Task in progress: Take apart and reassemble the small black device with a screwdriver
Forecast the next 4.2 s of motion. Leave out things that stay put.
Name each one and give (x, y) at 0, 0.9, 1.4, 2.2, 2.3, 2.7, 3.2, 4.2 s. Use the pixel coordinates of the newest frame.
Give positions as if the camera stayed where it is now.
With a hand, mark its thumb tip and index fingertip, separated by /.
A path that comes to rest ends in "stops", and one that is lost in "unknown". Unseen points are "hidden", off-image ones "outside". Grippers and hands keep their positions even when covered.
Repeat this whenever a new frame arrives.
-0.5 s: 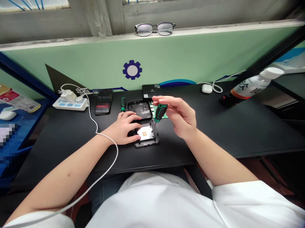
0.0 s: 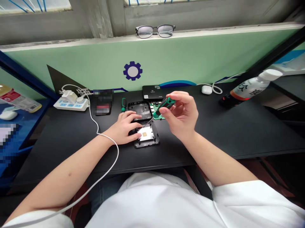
large green and black screwdriver: (159, 111) (173, 100) (174, 103) (178, 111) stops
small green and black screwdriver: (123, 106) (123, 106) (123, 106) (123, 106) (123, 106) (123, 106) (124, 105) (117, 103)
left hand: (140, 134)/(142, 128) (121, 113)/(127, 106) (123, 121)/(131, 109) (115, 115)/(120, 106) (116, 115)/(120, 106) (117, 115)/(122, 107) (124, 117)/(124, 109) (135, 125)/(138, 121)
right hand: (161, 111)/(169, 98) (169, 98)/(169, 89) (172, 103)/(171, 98) (147, 142)/(143, 133) (147, 142)/(143, 134) (147, 141)/(142, 134) (147, 141)/(142, 134) (153, 135)/(145, 129)

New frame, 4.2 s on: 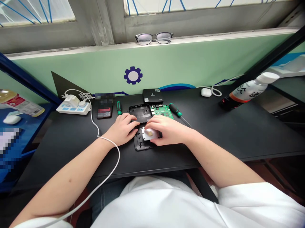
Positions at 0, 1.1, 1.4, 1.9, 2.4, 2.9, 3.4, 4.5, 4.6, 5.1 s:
silver metal plate: (151, 134) (161, 137) stops
green circuit board: (162, 111) (159, 114) (157, 110) (142, 114) stops
left hand: (135, 128)/(138, 124) (132, 124)/(135, 120) (131, 123)/(133, 120) (132, 124)/(132, 121) (133, 123)/(131, 120) (134, 123)/(131, 121) (133, 123)/(131, 123) (132, 123)/(133, 125) stops
right hand: (153, 139)/(146, 133) (163, 122)/(163, 125) (163, 114)/(163, 116) (147, 119)/(142, 119) (142, 120)/(140, 120) (142, 119)/(140, 119) (142, 117)/(139, 117) (141, 120)/(140, 121) stops

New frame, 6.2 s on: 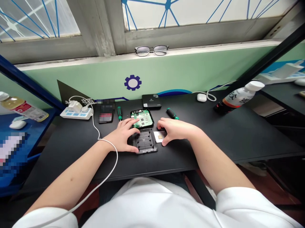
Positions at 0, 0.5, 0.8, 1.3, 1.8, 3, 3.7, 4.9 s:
large green and black screwdriver: (173, 115) (173, 115) (173, 115) (173, 115) hidden (142, 119) (145, 116) (145, 121)
silver metal plate: (160, 136) (161, 132) (164, 123) (145, 140) stops
left hand: (137, 150)/(139, 134) (138, 148)/(139, 135) (139, 148)/(140, 135) (138, 145)/(141, 135) (133, 130)/(138, 126) (124, 123)/(128, 123) (128, 122)/(129, 121) (134, 130)/(135, 130)
right hand: (163, 144)/(161, 131) (164, 138)/(159, 128) (165, 129)/(158, 120) (147, 146)/(148, 141) (150, 125)/(150, 118) (145, 121)/(148, 115) (150, 116)/(154, 110) (152, 121)/(151, 104)

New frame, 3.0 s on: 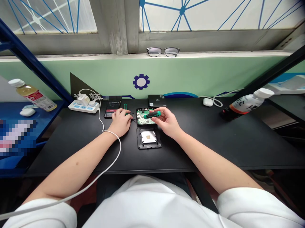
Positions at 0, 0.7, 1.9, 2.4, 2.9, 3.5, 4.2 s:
left hand: (129, 120)/(132, 121) (133, 119)/(134, 119) (138, 127)/(140, 128) (141, 133)/(143, 135) (141, 132)/(143, 134) (130, 118)/(134, 118) (129, 120)/(133, 120)
right hand: (151, 118)/(154, 113) (157, 114)/(161, 109) (160, 118)/(159, 101) (146, 117)/(138, 104) (148, 118)/(143, 105) (152, 118)/(152, 109) (148, 119)/(152, 109)

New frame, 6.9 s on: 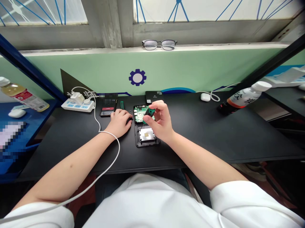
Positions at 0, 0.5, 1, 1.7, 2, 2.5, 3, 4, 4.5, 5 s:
large green and black screwdriver: (148, 115) (147, 116) (143, 117) (146, 114) (150, 110) (143, 114) (149, 109) (146, 122) (145, 124) (145, 125)
left hand: (130, 121)/(132, 119) (130, 121)/(132, 119) (130, 121)/(133, 119) (130, 121)/(132, 119) (127, 120)/(132, 116) (127, 119)/(129, 115) (132, 119)/(133, 119) (142, 138)/(142, 140) stops
right hand: (146, 116)/(147, 108) (142, 119)/(149, 111) (147, 115)/(142, 109) (142, 117)/(146, 106) (148, 112)/(152, 98) (141, 117)/(141, 107) (151, 112)/(157, 98) (150, 130)/(149, 112) (147, 131)/(146, 116) (149, 132)/(144, 115)

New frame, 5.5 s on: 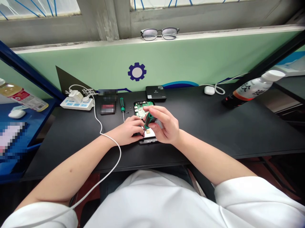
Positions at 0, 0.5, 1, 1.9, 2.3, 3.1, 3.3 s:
left hand: (142, 136)/(142, 139) (143, 135)/(144, 138) (142, 136)/(143, 138) (142, 136)/(143, 138) (142, 136)/(146, 137) (141, 137)/(146, 117) (141, 137)/(145, 116)
right hand: (152, 126)/(151, 111) (153, 128)/(151, 115) (153, 126)/(151, 111) (153, 127)/(148, 114) (144, 130)/(148, 116) (153, 129)/(148, 119) (159, 124)/(146, 115)

